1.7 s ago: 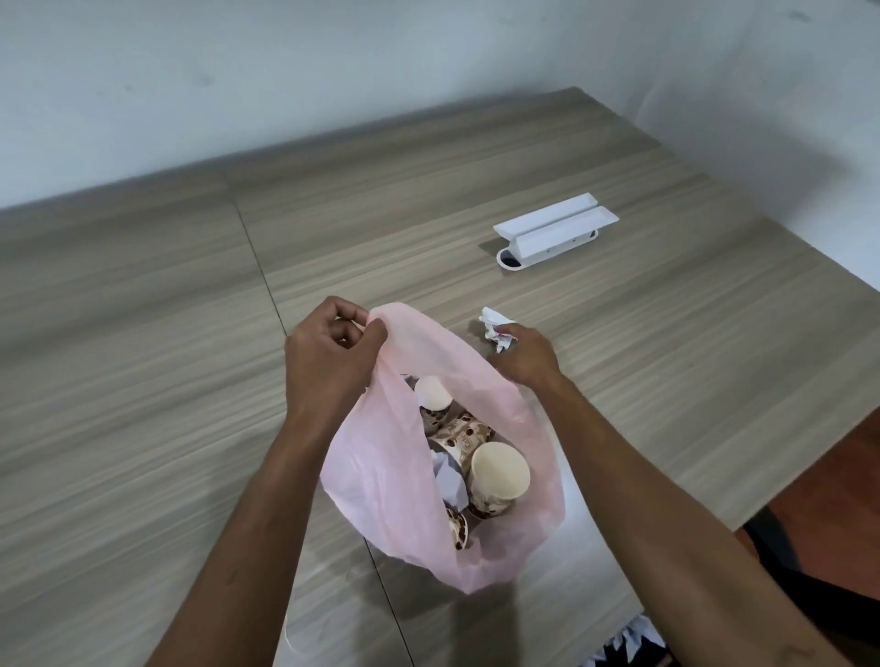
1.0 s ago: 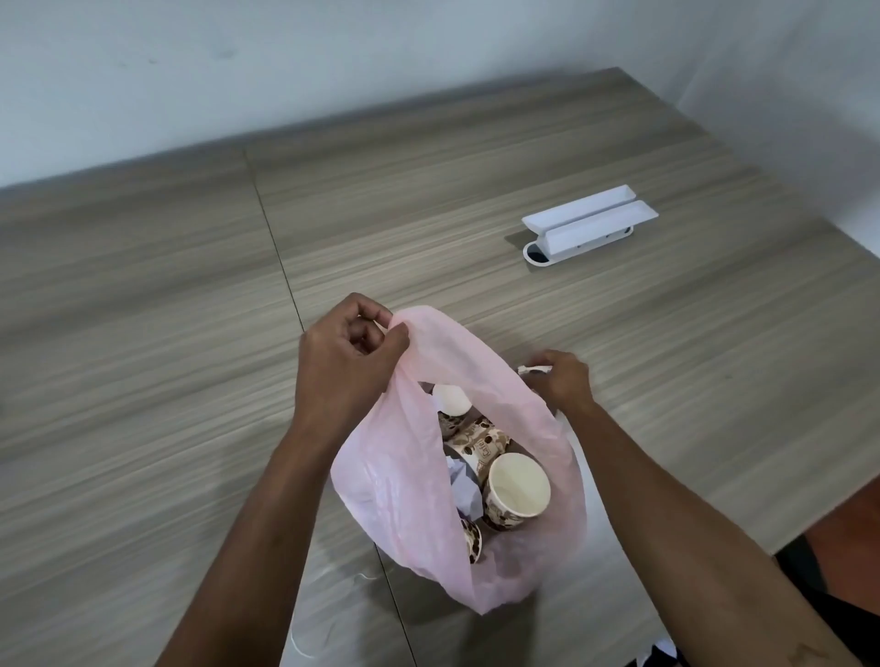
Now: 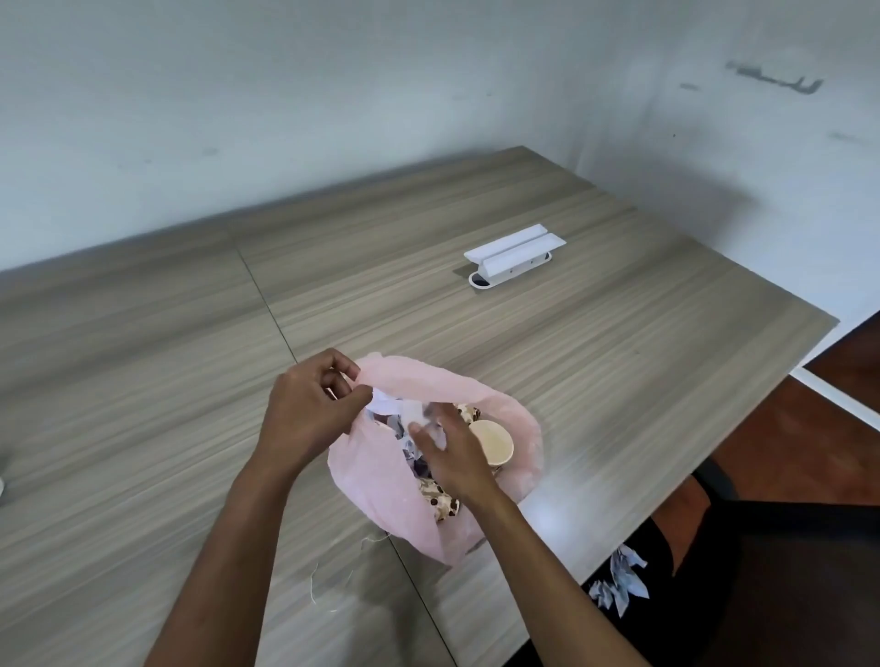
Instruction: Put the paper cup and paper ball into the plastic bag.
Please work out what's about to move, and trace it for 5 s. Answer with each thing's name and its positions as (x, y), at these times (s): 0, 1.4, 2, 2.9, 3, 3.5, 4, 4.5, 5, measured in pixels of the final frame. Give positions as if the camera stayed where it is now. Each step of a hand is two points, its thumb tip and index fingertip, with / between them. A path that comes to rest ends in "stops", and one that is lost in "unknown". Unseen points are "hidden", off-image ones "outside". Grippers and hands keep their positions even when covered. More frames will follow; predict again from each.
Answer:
pink plastic bag: (433, 457) (417, 433) (417, 433) (417, 433) (417, 433) (417, 433) (417, 433) (446, 446) (551, 403)
black office chair: (743, 578) (743, 578) (711, 602) outside outside outside stops
left hand: (359, 393)/(360, 385) (803, 600)/(716, 490) outside outside outside outside (534, 441)/(513, 400) (400, 356)/(394, 359) (480, 311)/(478, 327)
right hand: (408, 429)/(412, 411) outside outside outside outside outside (567, 516)/(588, 513) (525, 488)/(516, 491) (692, 386)/(689, 400)

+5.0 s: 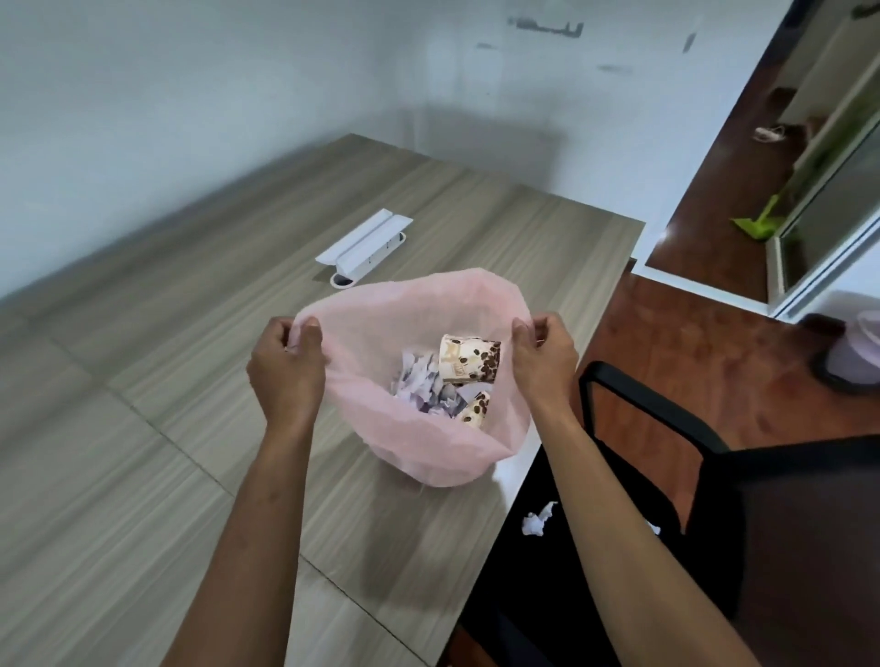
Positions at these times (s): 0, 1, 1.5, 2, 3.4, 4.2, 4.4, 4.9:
pink plastic bag: (419, 378) (492, 416) (501, 427) (500, 424) (511, 438) (508, 430) (501, 429) (511, 433)
small crumpled paper ball: (539, 518) hidden hidden (605, 480) hidden hidden hidden hidden
crumpled white paper ball: (619, 607) (619, 607) (619, 607) hidden (620, 585) (605, 427) (532, 423) hidden
left hand: (306, 320)/(310, 337) (437, 341)/(436, 362) (451, 352)/(451, 372) (451, 350)/(450, 370) (502, 381)/(502, 396) (491, 373)/(490, 391) (491, 372)/(489, 391) (507, 376)/(508, 392)
right hand: (519, 323)/(520, 335) (580, 479)/(566, 488) unknown

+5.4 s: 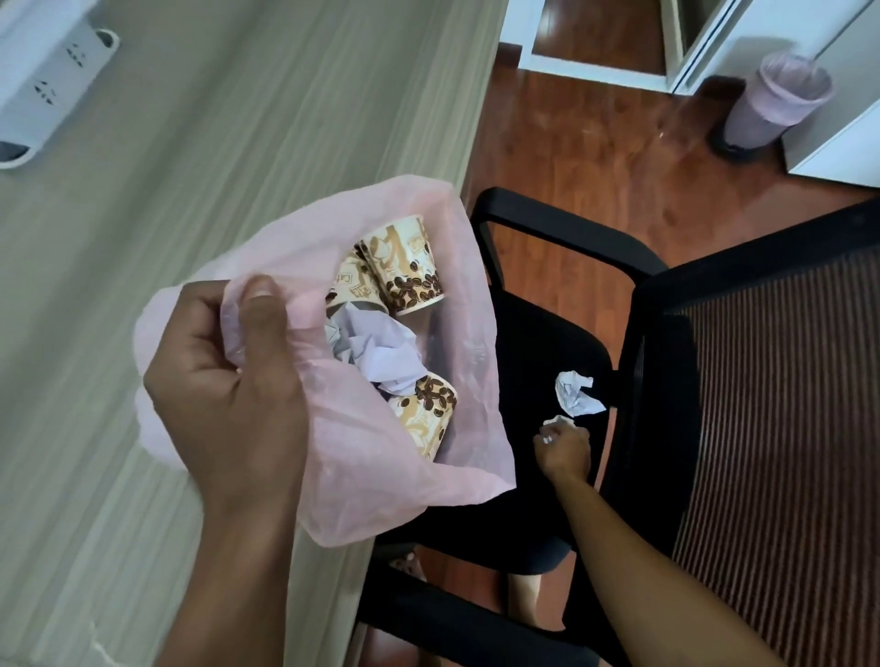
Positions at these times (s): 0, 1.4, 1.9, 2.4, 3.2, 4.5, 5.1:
pink plastic bag: (360, 364) (347, 376) (363, 368) (376, 361) (329, 365) (51, 367) (183, 381)
crumpled white paper ball: (577, 393) hidden (579, 388) (537, 393) (395, 300) hidden hidden
left hand: (250, 285)/(270, 324) (227, 282)/(245, 326) unknown
right hand: (542, 442)/(543, 436) (573, 353)/(566, 343) (546, 404)/(563, 375) (529, 397)/(534, 388) (366, 319)/(370, 291) (313, 283)/(328, 298) (404, 325)/(438, 309)

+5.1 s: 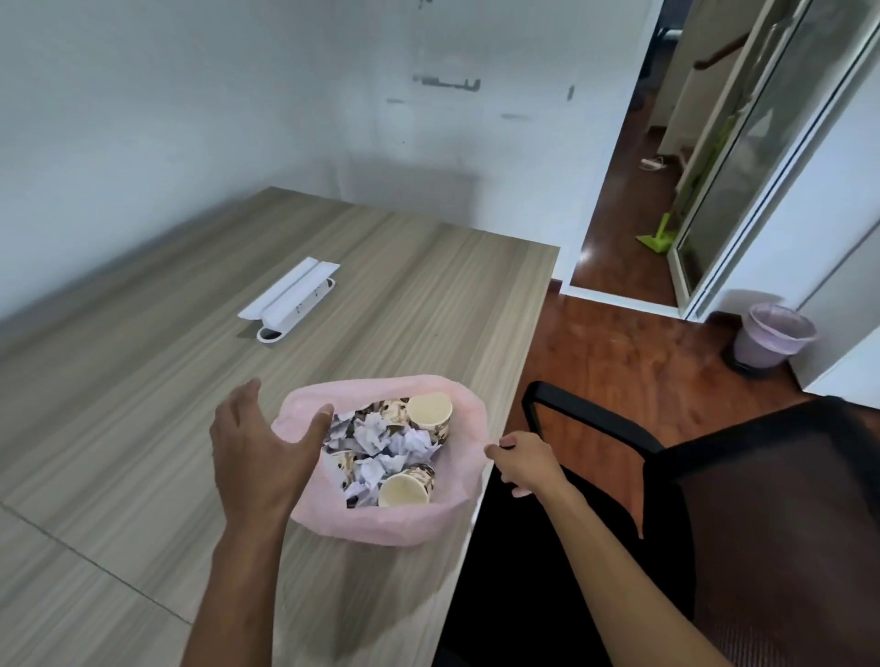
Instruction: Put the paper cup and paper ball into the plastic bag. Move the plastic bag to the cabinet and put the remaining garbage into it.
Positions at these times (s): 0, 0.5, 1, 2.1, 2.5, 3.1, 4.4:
black office chair: (660, 543) (660, 543) (667, 615) (641, 564) (605, 513) (600, 485) (601, 478)
left hand: (325, 410)/(257, 383) (598, 483)/(529, 425) outside/(778, 559) outside/(738, 568) (733, 595)/(660, 520) (718, 550)/(649, 492) (299, 405)/(290, 406)
right hand: (490, 448)/(505, 445) (686, 449)/(690, 468) (858, 495)/(875, 436) (778, 450)/(802, 404) (696, 404)/(719, 364) (669, 377)/(689, 342) (467, 453)/(474, 454)

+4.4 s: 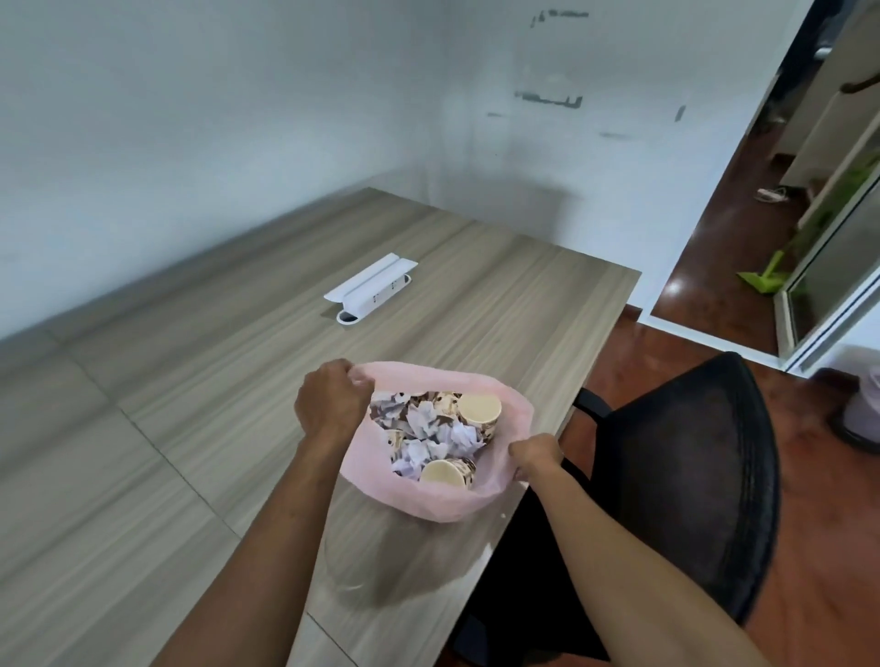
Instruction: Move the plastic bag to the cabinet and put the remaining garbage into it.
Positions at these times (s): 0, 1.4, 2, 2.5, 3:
pink plastic bag: (433, 440) outside outside outside outside
left hand: (366, 377)/(358, 377) outside outside outside outside
right hand: (510, 456)/(517, 459) outside outside outside outside

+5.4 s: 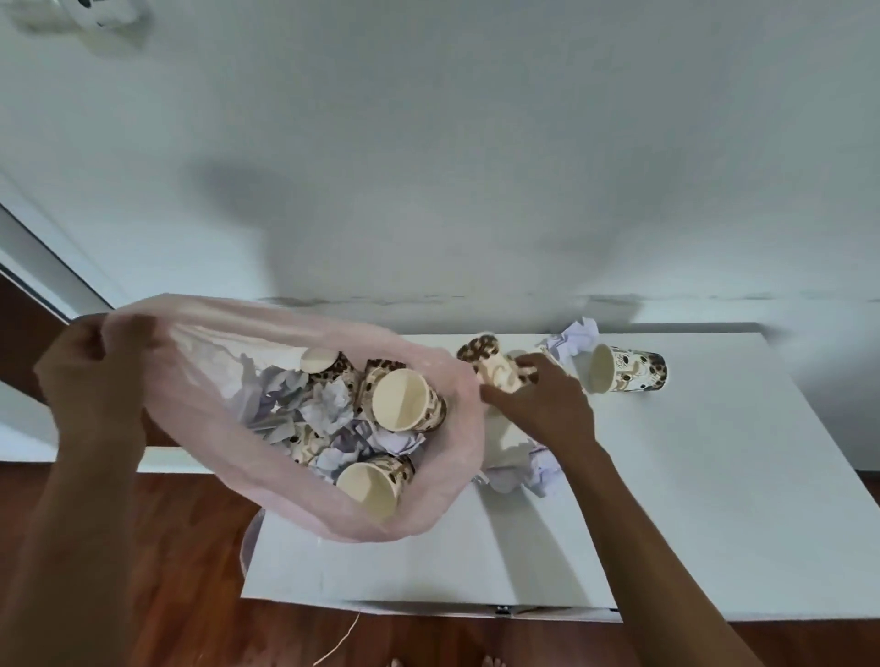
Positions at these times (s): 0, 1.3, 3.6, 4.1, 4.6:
pink plastic bag: (323, 419) (312, 416) hidden hidden (289, 443)
coffee-patterned paper cup: (495, 364) (254, 395) stops
crumpled pale lilac paper ball: (503, 476) hidden hidden (374, 351) (362, 355)
left hand: (150, 310)/(154, 323) (129, 312)/(147, 321) unknown
right hand: (478, 385)/(511, 363) (460, 468)/(479, 468) unknown

